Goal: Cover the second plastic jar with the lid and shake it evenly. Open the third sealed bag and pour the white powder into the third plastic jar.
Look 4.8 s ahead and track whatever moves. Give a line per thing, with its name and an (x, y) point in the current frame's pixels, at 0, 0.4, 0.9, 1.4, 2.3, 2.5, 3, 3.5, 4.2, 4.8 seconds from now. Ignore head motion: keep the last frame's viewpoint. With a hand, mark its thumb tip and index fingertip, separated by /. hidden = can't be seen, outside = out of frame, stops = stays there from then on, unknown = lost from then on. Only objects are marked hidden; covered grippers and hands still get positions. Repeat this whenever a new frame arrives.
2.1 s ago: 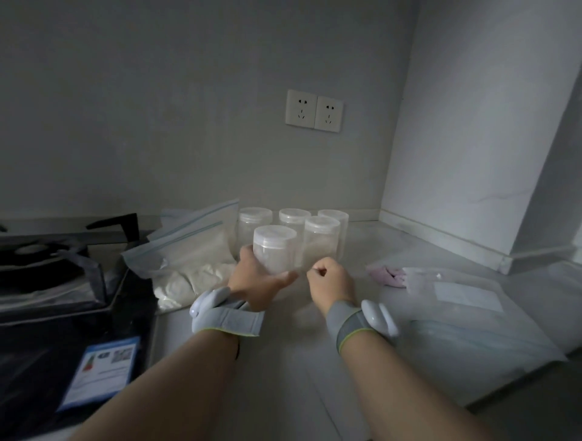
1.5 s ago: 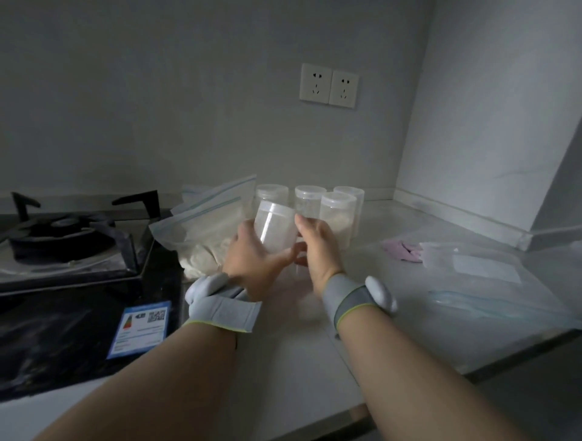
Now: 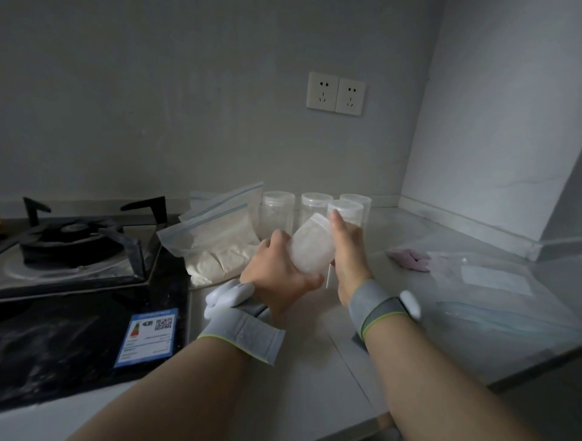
translucent plastic jar: (309, 247) (312, 248) (316, 249) (314, 250) (294, 248) (296, 254) (307, 245) stops
translucent round jar lid: (325, 226) (327, 226) (332, 228) (332, 226) (329, 269) (331, 271) (350, 275) stops
zip bag of white powder: (214, 252) (214, 252) (214, 252) (214, 252) (214, 252) (214, 252) (221, 240) (232, 239) (256, 256) (275, 267)
left hand: (322, 271)/(293, 239) (323, 274)/(294, 240) (322, 276)/(294, 240) (326, 274)/(297, 240) (309, 271)/(267, 250) (296, 276)/(265, 258) (241, 274)/(235, 254) (239, 263)/(227, 244) (232, 248)/(234, 235) (271, 237)/(275, 244)
right hand: (326, 210)/(323, 225) (321, 209)/(326, 224) (332, 219)/(332, 225) (316, 213)/(338, 216) (345, 256)/(348, 250) (339, 266)/(346, 252) (279, 294)/(273, 276) (274, 279)/(281, 269) (276, 268)/(273, 267) (280, 243)/(283, 256)

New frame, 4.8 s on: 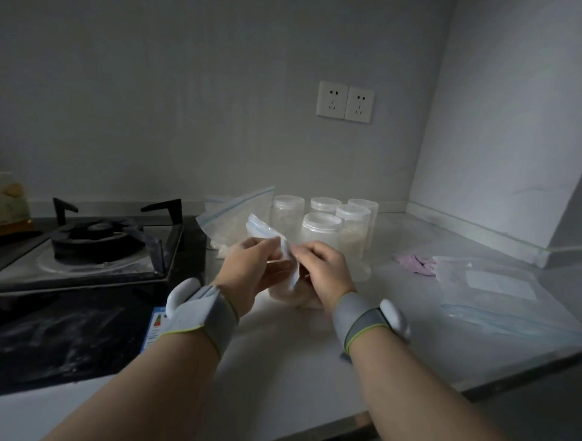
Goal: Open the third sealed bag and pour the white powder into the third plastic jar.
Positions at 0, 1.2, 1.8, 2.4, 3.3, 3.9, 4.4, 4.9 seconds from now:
left hand: (282, 238)/(286, 245) (294, 247)/(295, 253) (295, 251)/(294, 254) (292, 237)/(290, 251) (286, 243)/(290, 251) (297, 254)/(297, 247) (294, 250)/(295, 249) (288, 250)/(290, 259)
right hand: (291, 245)/(293, 257) (292, 248)/(294, 257) (295, 248)/(296, 256) (283, 253)/(281, 258) (282, 254)/(287, 261) (295, 250)/(296, 259) (291, 248)/(288, 257) (286, 254)/(280, 258)

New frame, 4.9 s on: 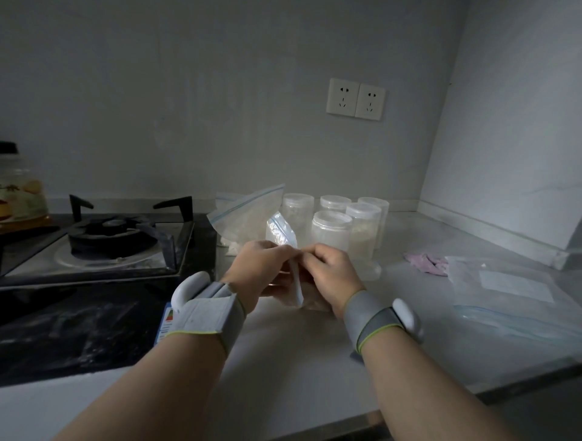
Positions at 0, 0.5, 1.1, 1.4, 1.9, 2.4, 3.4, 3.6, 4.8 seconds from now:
translucent plastic jar: (331, 235) (331, 235) (331, 235) (331, 235) (331, 235) (331, 235) (326, 244) (323, 245) (294, 233)
zip bag of white powder: (293, 270) (295, 272) (293, 265) (287, 262) (287, 263) (293, 251) (255, 221) (253, 219) (266, 176)
left hand: (298, 248)/(300, 256) (298, 254)/(296, 260) (242, 234)/(248, 240) (242, 225)/(250, 224) (268, 230)/(275, 234) (272, 232)/(297, 244) (234, 217)/(247, 224) (238, 216)/(247, 223) (239, 160)/(238, 168)
right hand: (296, 252)/(290, 256) (297, 250)/(300, 260) (329, 241)/(326, 247) (319, 232)/(327, 243) (282, 263)/(284, 256) (303, 234)/(297, 235) (314, 240)/(356, 227) (308, 248)/(349, 225) (281, 158)/(284, 160)

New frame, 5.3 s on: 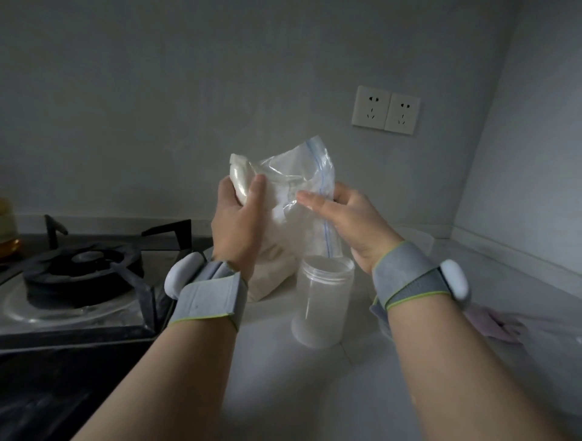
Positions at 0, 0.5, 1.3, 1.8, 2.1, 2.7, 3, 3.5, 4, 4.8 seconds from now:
zip bag of white powder: (287, 202) (293, 219) (299, 232) (297, 235) (303, 232) (313, 229) (316, 224) (322, 215) (323, 216) (327, 212)
left hand: (262, 171)/(258, 173) (269, 173)/(267, 174) (292, 188)/(284, 207) (298, 296)/(311, 259) (300, 298)/(304, 268) (291, 294)/(304, 256) (287, 278)/(302, 240) (288, 268)/(305, 225) (287, 260)/(305, 224) (289, 247)/(303, 207)
right hand: (291, 197)/(294, 203) (300, 192)/(320, 183) (324, 198)/(327, 206) (326, 201)/(326, 209) (351, 198)/(361, 212) (341, 231)/(336, 242) (341, 224)/(339, 246) (345, 224)/(348, 248) (349, 220)/(345, 232) (357, 221)/(365, 242)

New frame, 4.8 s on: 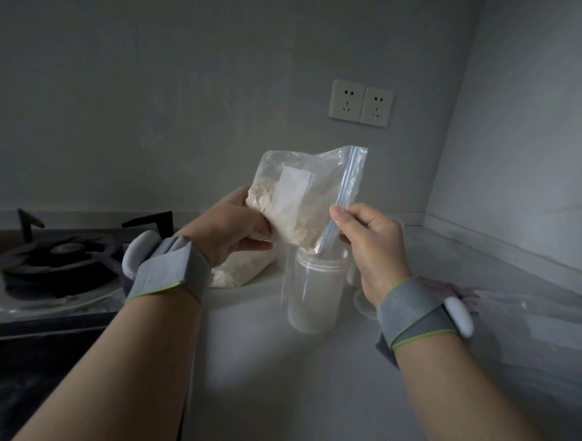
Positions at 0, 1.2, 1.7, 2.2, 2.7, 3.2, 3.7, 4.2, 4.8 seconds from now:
left hand: (268, 232)/(281, 195) (289, 236)/(291, 192) (291, 232)/(294, 196) (291, 227)/(293, 194) (289, 227)/(293, 195) (289, 224)/(292, 194) (289, 223)/(292, 202) (290, 223)/(296, 194) (289, 217)/(293, 189)

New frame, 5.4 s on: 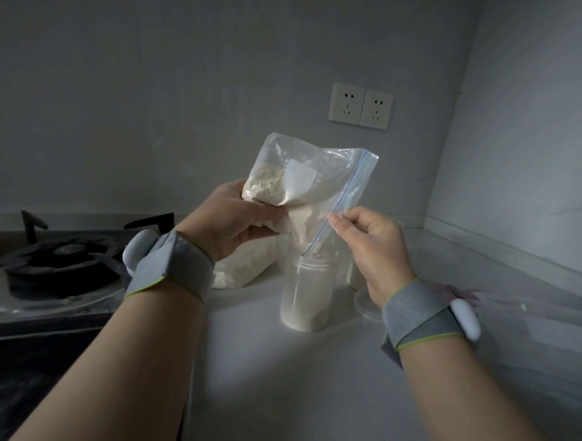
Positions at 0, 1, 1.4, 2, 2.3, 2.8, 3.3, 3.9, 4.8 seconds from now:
left hand: (288, 218)/(292, 190) (291, 218)/(295, 187) (292, 213)/(294, 187) (290, 210)/(293, 184) (290, 209)/(292, 184) (290, 212)/(292, 184) (286, 225)/(290, 191) (289, 214)/(292, 196) (287, 204)/(289, 184)

